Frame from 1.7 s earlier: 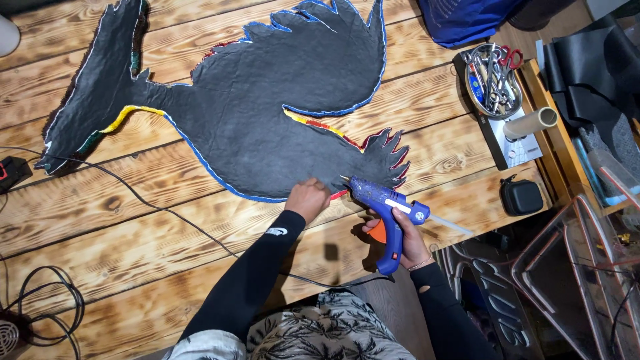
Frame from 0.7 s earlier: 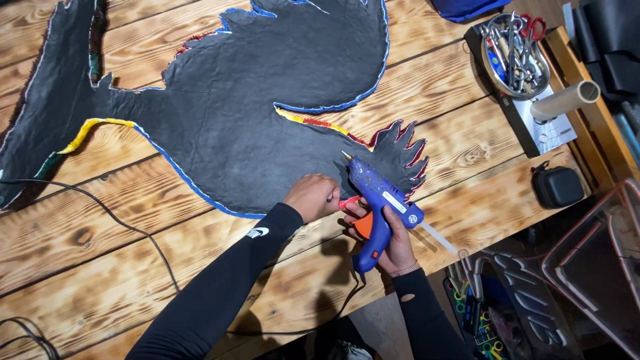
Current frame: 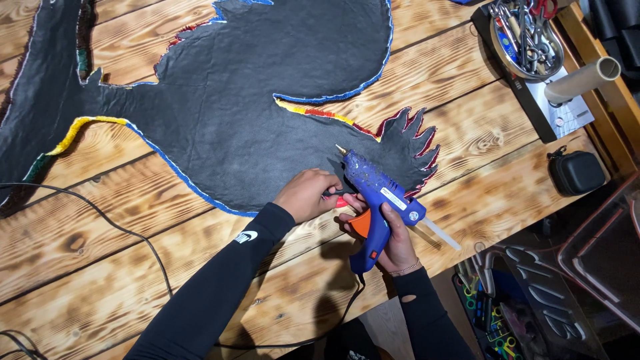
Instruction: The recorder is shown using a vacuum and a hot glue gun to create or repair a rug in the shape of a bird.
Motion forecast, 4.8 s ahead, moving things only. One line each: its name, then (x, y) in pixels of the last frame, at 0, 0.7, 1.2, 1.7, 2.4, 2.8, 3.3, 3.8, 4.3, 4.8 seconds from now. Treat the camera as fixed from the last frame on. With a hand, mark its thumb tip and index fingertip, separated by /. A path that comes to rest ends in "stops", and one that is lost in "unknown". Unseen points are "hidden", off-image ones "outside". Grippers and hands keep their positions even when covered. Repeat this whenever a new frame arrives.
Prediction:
blue hot glue gun with orange trigger: (381, 199) (397, 235) (389, 227) (383, 224) stops
left hand: (337, 201)/(337, 190) (343, 184)/(344, 184) stops
right hand: (387, 202)/(357, 194) (397, 244)/(381, 249) (388, 233)/(373, 243) (381, 230)/(371, 235) (376, 232)/(366, 242) (373, 231)/(367, 240) (372, 232)/(368, 241) (369, 232)/(365, 239) (370, 231)/(366, 243) (373, 232)/(370, 242)

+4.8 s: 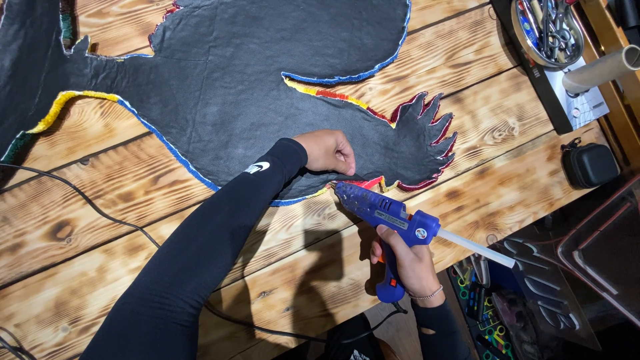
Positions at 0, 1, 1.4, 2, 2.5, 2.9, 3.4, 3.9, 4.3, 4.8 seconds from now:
blue hot glue gun with orange trigger: (388, 220) (390, 220) (390, 221) (396, 222) (397, 223) (399, 223) (404, 226) (401, 219) (407, 223) (412, 224)
right hand: (382, 227)/(378, 238) (383, 228)/(378, 235) (384, 228)/(379, 235) (389, 229)/(387, 234) (390, 231)/(387, 236) (391, 231)/(388, 237) (396, 233)/(392, 243) (394, 226)/(391, 241) (399, 230)/(395, 243) (405, 234)/(401, 243)

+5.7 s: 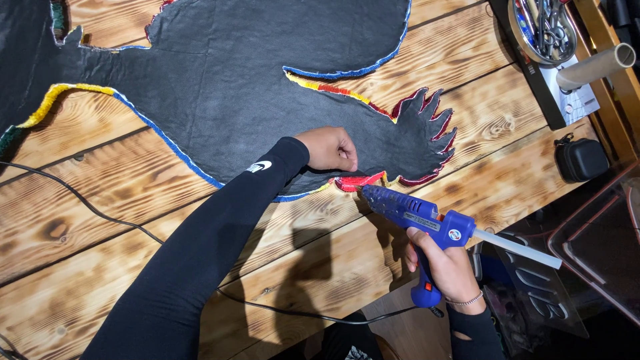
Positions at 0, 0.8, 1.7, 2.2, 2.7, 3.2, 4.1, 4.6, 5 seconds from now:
blue hot glue gun with orange trigger: (420, 223) (427, 223) (432, 218) (436, 207) (435, 192) (415, 177) (415, 167) (418, 164) (421, 161)
right hand: (412, 231)/(410, 242) (419, 231)/(416, 235) (422, 225)/(422, 233) (427, 218)/(429, 232) (426, 204)/(421, 207) (404, 191)/(411, 206) (407, 182)/(413, 185) (410, 179)/(421, 187) (413, 176)/(423, 179)

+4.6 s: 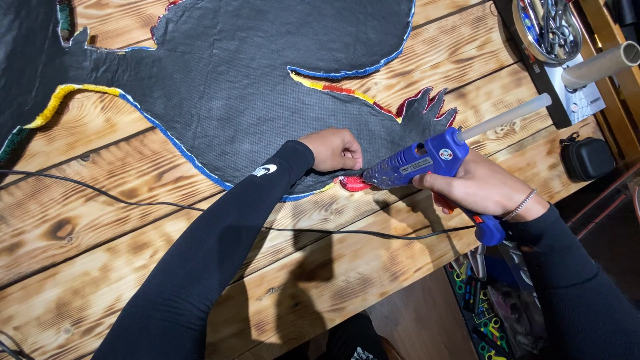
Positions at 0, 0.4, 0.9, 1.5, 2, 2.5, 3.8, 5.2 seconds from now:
blue hot glue gun with orange trigger: (423, 165) (426, 162) (426, 160) (427, 157) (435, 160) (446, 171) (439, 222) (427, 223)
left hand: (359, 166)/(359, 166) (357, 166)/(358, 166) (357, 166)/(357, 166) (357, 166)/(357, 167) (358, 167)/(357, 167) (358, 167)/(357, 168) (325, 209)/(360, 184) (325, 210)/(360, 186)
right hand: (415, 180)/(425, 188) (418, 177)/(428, 180) (416, 176)/(423, 179) (418, 173)/(424, 167) (428, 174)/(433, 173) (440, 184)/(440, 181) (454, 228)/(421, 222) (439, 231)/(409, 225)

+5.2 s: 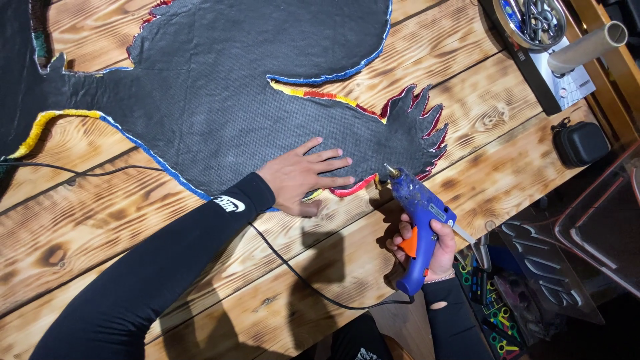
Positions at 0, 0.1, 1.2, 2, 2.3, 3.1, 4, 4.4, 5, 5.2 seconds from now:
left hand: (318, 207)/(352, 180) (314, 208)/(347, 180) (293, 209)/(320, 178) (295, 212)/(321, 181) (296, 212)/(320, 178) (314, 208)/(334, 183) (341, 187)/(345, 167) stops

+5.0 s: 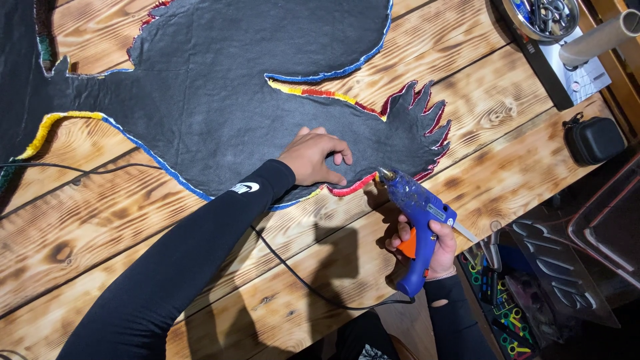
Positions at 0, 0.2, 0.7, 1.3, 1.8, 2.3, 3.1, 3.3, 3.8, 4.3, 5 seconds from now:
blue hot glue gun with orange trigger: (422, 211) (422, 211) (423, 212) (423, 212) (423, 212) (422, 213) (405, 215) (392, 214) (391, 215) (390, 227) (386, 230)
left hand: (343, 188)/(346, 167) (345, 187)/(346, 166) (356, 183)/(347, 167) (364, 179)/(348, 168) (364, 183)/(349, 168) (360, 183)/(348, 169) (311, 169)/(315, 151) (307, 171)/(314, 148) (309, 174)/(313, 148) (310, 183)/(315, 147) (309, 187)/(319, 159)
right hand: (435, 222)/(403, 216) (436, 222)/(403, 216) (435, 222)/(403, 216) (436, 221)/(403, 217) (437, 222)/(404, 218) (436, 223)/(404, 218) (416, 223)/(387, 219) (400, 218)/(371, 223) (399, 222)/(369, 226) (388, 234)/(370, 237) (381, 236)/(366, 239)

